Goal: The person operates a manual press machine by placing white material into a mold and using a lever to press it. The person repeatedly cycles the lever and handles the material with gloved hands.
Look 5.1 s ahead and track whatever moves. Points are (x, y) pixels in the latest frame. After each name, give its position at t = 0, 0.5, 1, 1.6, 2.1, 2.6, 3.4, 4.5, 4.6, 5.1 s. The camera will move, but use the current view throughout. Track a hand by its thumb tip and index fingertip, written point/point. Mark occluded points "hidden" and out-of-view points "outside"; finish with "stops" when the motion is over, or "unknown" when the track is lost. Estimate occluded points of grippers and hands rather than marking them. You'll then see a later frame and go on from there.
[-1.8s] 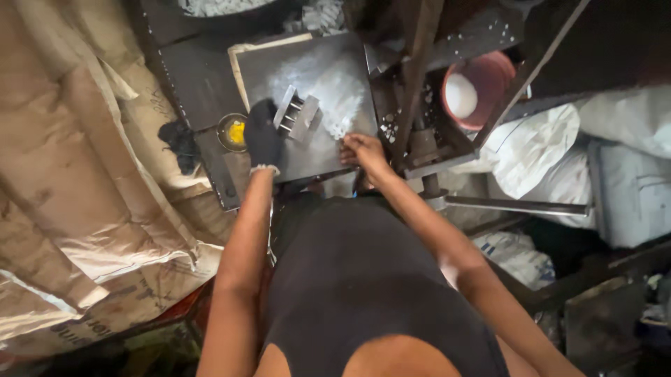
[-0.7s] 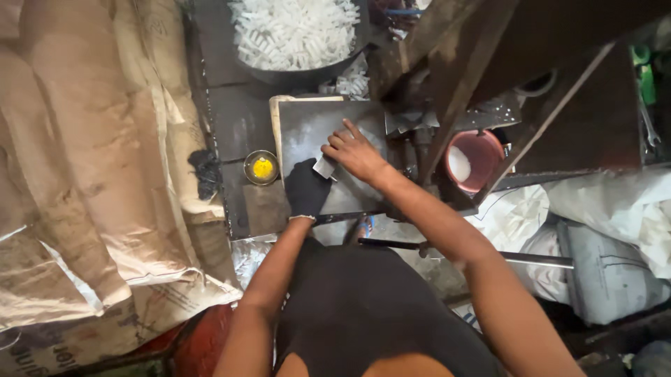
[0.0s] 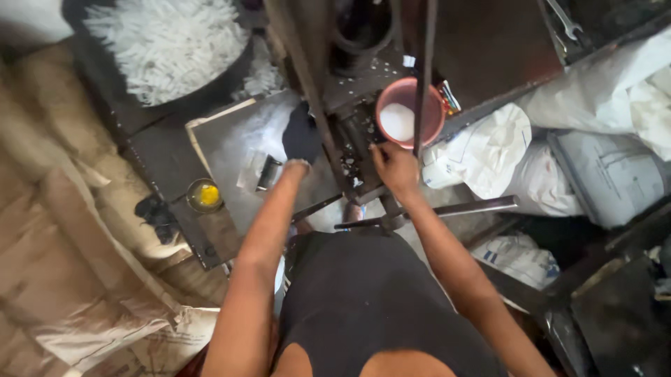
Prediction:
steel mold block with pins: (258, 172) (258, 172) (258, 172) (256, 148) (296, 101) (310, 97) (299, 102) stops
flat steel mold plate: hidden (294, 154) (277, 170) (258, 154) hidden hidden hidden hidden hidden hidden
steel vise crossbar handle: (393, 221) (393, 221) (393, 221) (393, 221) (393, 221) (393, 221) (375, 221) (382, 209) (381, 212) (384, 217)
left hand: (318, 121)/(307, 108) (298, 161)/(287, 151) (219, 188)/(212, 177) (261, 170)/(236, 153) (296, 114)/(271, 89) (307, 112)/(292, 98) (261, 181)/(266, 179) (326, 245)/(319, 239) (319, 250)/(310, 246) (336, 173)/(334, 168)
right hand: (374, 145)/(379, 147) (357, 159)/(360, 158) (263, 177)/(281, 152) (319, 174)/(317, 169) (356, 145)/(363, 150) (359, 151)/(366, 152) (405, 219)/(408, 207) (505, 118)/(506, 146) (490, 125)/(491, 151) (522, 105)/(528, 106)

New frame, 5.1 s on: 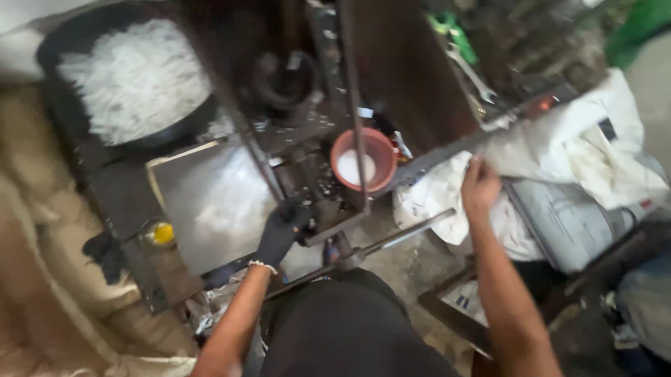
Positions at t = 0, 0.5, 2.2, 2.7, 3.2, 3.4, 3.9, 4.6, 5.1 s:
steel vise crossbar handle: (351, 259) (351, 259) (351, 259) (351, 259) (353, 251) (358, 249) (372, 250) (362, 258) (358, 255)
left hand: (303, 214)/(303, 209) (312, 201)/(319, 201) (305, 198)/(310, 197) (300, 214)/(292, 205) (296, 288)/(280, 281) (293, 283)/(286, 284) (304, 268)/(303, 264) (223, 231)/(231, 230) (277, 180)/(264, 167)
right hand: (476, 155)/(484, 156) outside unknown

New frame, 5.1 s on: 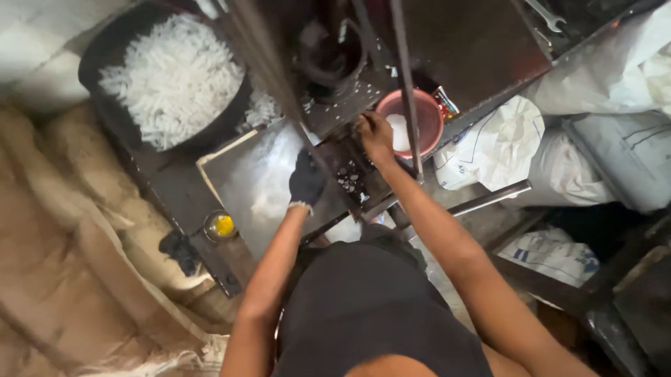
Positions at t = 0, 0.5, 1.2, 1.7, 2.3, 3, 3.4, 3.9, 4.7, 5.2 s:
steel mold block with pins: (311, 136) (297, 156) (276, 187) (267, 190) (267, 188) (267, 188) (267, 188) (267, 188) (272, 207) (301, 190)
left hand: (324, 163)/(308, 151) (321, 132)/(304, 125) (286, 197)/(258, 191) (282, 198)/(251, 193) (252, 204)/(257, 200) (275, 235)/(274, 226) (305, 209)/(292, 192) (315, 143)/(309, 132) (290, 226)/(255, 186) (278, 178)/(293, 172)
right hand: (364, 119)/(363, 116) (357, 115)/(353, 117) (352, 114)/(353, 110) (395, 109)/(399, 103) (326, 206)/(327, 198) (288, 215)/(296, 171) (301, 219)/(306, 190) (372, 164)/(375, 160) (374, 168)/(377, 165) (388, 160)/(390, 157)

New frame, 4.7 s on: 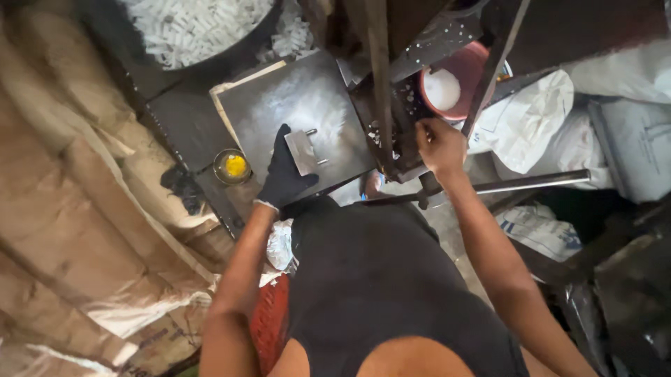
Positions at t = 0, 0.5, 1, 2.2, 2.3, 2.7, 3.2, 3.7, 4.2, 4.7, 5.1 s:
steel mold block with pins: (303, 153) (338, 139) (345, 130) (351, 141) (326, 147) (290, 139) (289, 139) (289, 135) (285, 134) (287, 139) (283, 142)
small white molded plastic piece: hidden hidden hidden hidden hidden hidden (310, 145) (325, 127) (249, 51) hidden hidden
left hand: (317, 176)/(285, 128) (313, 121)/(328, 117) (355, 151)/(338, 96) (357, 152)/(347, 130) (333, 160)/(325, 129) (275, 120)/(269, 108) (266, 124)/(267, 118) (269, 156)/(260, 145) (306, 164)/(258, 142) (300, 150)/(275, 139) (317, 163)/(311, 159)
right hand: (419, 124)/(421, 121) (434, 116)/(436, 114) (429, 115)/(431, 113) (431, 124)/(432, 121) (422, 133)/(424, 129) (316, 146)/(317, 149) (319, 147)/(317, 150) (337, 121)/(333, 124) (255, 41)/(252, 38) (286, 123)/(280, 119) (336, 163)/(333, 157)

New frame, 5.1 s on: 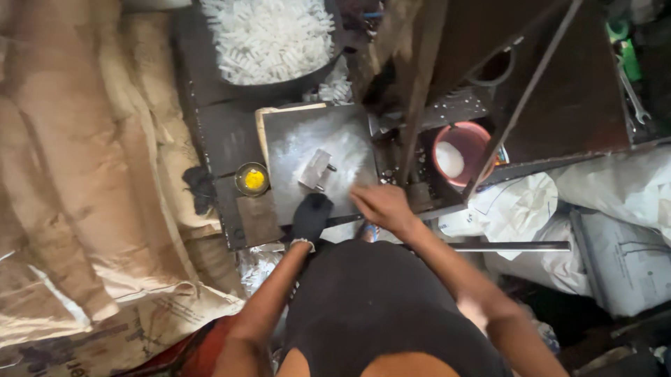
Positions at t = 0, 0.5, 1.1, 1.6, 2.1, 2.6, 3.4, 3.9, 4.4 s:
steel mold block with pins: (316, 170) (316, 170) (316, 170) (315, 159) (337, 145) (377, 115) (376, 116) (346, 122) (346, 122)
flat steel mold plate: hidden hidden (336, 177) (329, 161) (343, 151) hidden hidden hidden hidden
steel vise crossbar handle: (432, 247) (432, 247) (432, 247) (432, 247) (432, 247) (432, 247) (432, 247) (397, 249) (407, 248)
left hand: (331, 199)/(324, 195) (379, 136)/(377, 123) (328, 198)/(318, 185) (315, 174)/(299, 154) (336, 164)/(321, 137) (370, 127)/(355, 108) (368, 128)/(367, 118) (322, 188)/(323, 184) (357, 257)/(352, 240)
right hand: (356, 196)/(356, 190) (428, 179)/(431, 179) (353, 198)/(358, 177) (328, 166)/(338, 152) (419, 178)/(420, 173) (417, 169)/(422, 170) (421, 175)/(424, 177) (422, 235)/(429, 215) (455, 233)/(444, 229)

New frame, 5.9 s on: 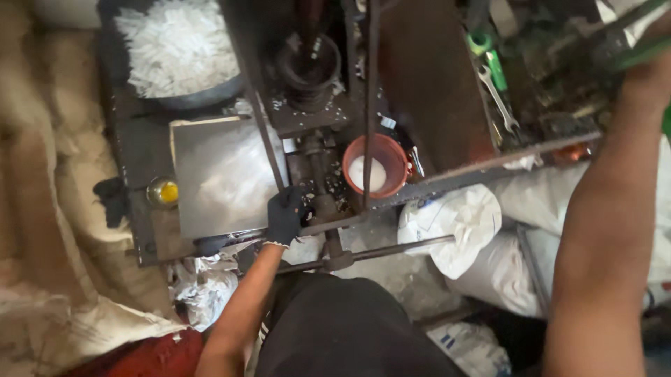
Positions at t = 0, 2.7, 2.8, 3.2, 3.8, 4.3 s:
steel vise crossbar handle: (339, 260) (331, 253) (330, 252) (349, 251) (342, 255) (326, 252)
left hand: (301, 189)/(306, 191) (273, 273)/(261, 271) (270, 273)/(262, 272) (282, 267)/(278, 268) (287, 252)/(287, 258) (228, 213)/(234, 214)

